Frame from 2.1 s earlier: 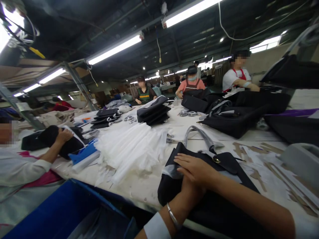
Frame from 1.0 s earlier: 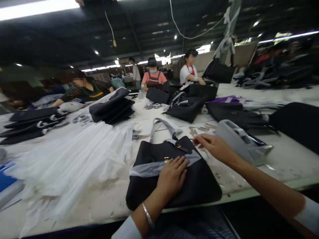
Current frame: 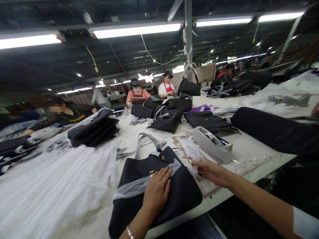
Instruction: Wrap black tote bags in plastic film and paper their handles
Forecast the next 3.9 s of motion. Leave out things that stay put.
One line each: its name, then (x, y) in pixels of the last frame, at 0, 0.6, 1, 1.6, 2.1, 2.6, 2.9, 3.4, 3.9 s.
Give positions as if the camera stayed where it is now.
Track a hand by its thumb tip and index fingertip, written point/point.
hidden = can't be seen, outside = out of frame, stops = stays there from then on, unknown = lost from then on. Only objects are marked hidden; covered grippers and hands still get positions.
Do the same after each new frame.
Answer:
translucent plastic film strip: (200, 163) (213, 152) (217, 154) (202, 155) (189, 156) (134, 158) (119, 156) (149, 146) (145, 223)
left hand: (169, 181)/(172, 170) (170, 181)/(173, 169) (169, 181)/(172, 169) (169, 181)/(172, 170) (167, 174)/(168, 169) (136, 167)/(140, 162) (123, 166)/(129, 164) (146, 157)/(150, 153) (144, 184)/(143, 174)
right hand: (192, 159)/(190, 158) (198, 160)/(199, 161) (208, 150)/(206, 151) unknown

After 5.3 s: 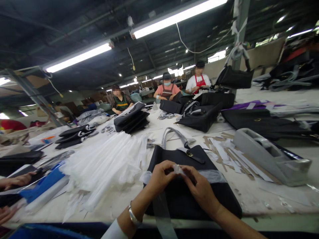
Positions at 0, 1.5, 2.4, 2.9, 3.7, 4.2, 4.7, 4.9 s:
translucent plastic film strip: (162, 206) (158, 201) (157, 218) (159, 221) (174, 159) (197, 175) (171, 168) (170, 169)
left hand: (178, 174)/(179, 171) (173, 179)/(179, 167) (154, 191)/(162, 187) (156, 195)/(158, 194) (157, 156)/(157, 156) (186, 171)/(185, 171) (170, 167)/(171, 166) (170, 168)/(170, 166)
right hand: (184, 175)/(180, 170) (184, 179)/(176, 174) (182, 180)/(176, 174) (182, 181)/(175, 175) (170, 201)/(163, 182) (170, 207)/(164, 185) (172, 188)/(170, 195) (172, 184)/(170, 190)

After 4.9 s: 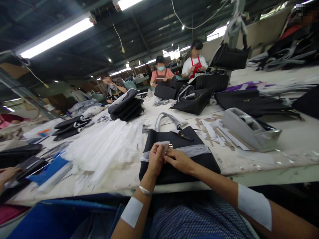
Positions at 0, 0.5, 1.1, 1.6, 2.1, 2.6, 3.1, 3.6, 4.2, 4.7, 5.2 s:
translucent plastic film strip: (162, 146) (168, 148) (191, 152) (188, 156) (186, 151) (188, 151) (179, 153) (174, 155) (179, 153) stops
left hand: (162, 146)/(162, 145) (163, 146)/(163, 146) (179, 154)/(183, 152) (179, 154)/(184, 150) (180, 153)/(186, 146) (186, 157)/(190, 149) (179, 156)/(184, 148) (157, 152)/(157, 143) (178, 164)/(180, 154) stops
right hand: (164, 159)/(163, 163) (169, 172)/(166, 160) (173, 173)/(168, 157) (190, 170)/(181, 164) (176, 182)/(173, 159) (200, 161)/(197, 156) (191, 160)/(187, 147) (191, 160)/(187, 147) (194, 162)/(188, 147) (207, 159)/(200, 148) (257, 121)/(258, 121)

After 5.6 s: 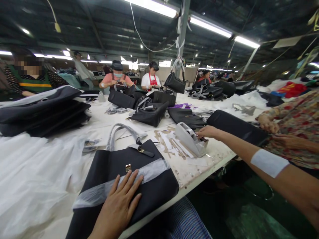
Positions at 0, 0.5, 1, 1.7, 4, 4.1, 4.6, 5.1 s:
right hand: (195, 133)/(198, 138) (193, 133)/(196, 136) (205, 126)/(206, 131) (216, 152)/(216, 153) outside unknown

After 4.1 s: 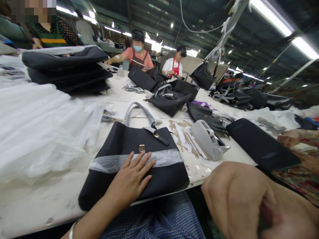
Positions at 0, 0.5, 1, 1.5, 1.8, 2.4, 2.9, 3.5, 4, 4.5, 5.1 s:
black tote bag: (138, 163) (138, 163) (138, 163) (138, 163) (138, 163) (138, 163) (138, 163) (138, 163) (138, 163) (149, 155) (154, 155)
white paper strip: hidden hidden hidden hidden hidden hidden hidden hidden hidden (106, 106) (108, 90)
left hand: (150, 176)/(157, 161) (150, 176)/(156, 162) (150, 177)/(157, 161) (150, 176)/(157, 161) (150, 176)/(157, 161) (151, 177)/(156, 161) (152, 179)/(155, 161) (152, 180)/(153, 163) (135, 180)/(137, 159) (121, 120)/(126, 112) (99, 89)/(101, 94)

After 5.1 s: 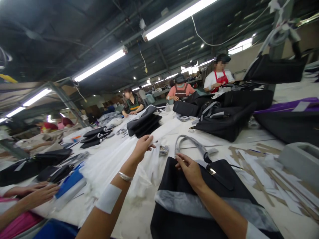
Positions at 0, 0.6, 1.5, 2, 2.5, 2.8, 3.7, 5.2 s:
black tote bag: (209, 199) (211, 212) (203, 210) (203, 211) (200, 211) stops
white paper strip: (159, 135) (193, 145) (317, 170) (255, 155) (277, 145) (245, 156) (229, 159) (228, 165)
left hand: (153, 137)/(155, 139) (177, 161)/(170, 148) (224, 161)/(221, 160) (222, 156)/(219, 157) (221, 156)/(218, 157) (220, 156)/(218, 157) (220, 155)/(219, 156) (217, 153)/(218, 159)
right hand: (177, 156)/(176, 154) (191, 149)/(189, 150) (278, 173)/(275, 173) (246, 172)/(240, 165) (252, 158)/(256, 162) (235, 171)/(242, 176) (235, 187)/(236, 185) (222, 179)/(224, 180)

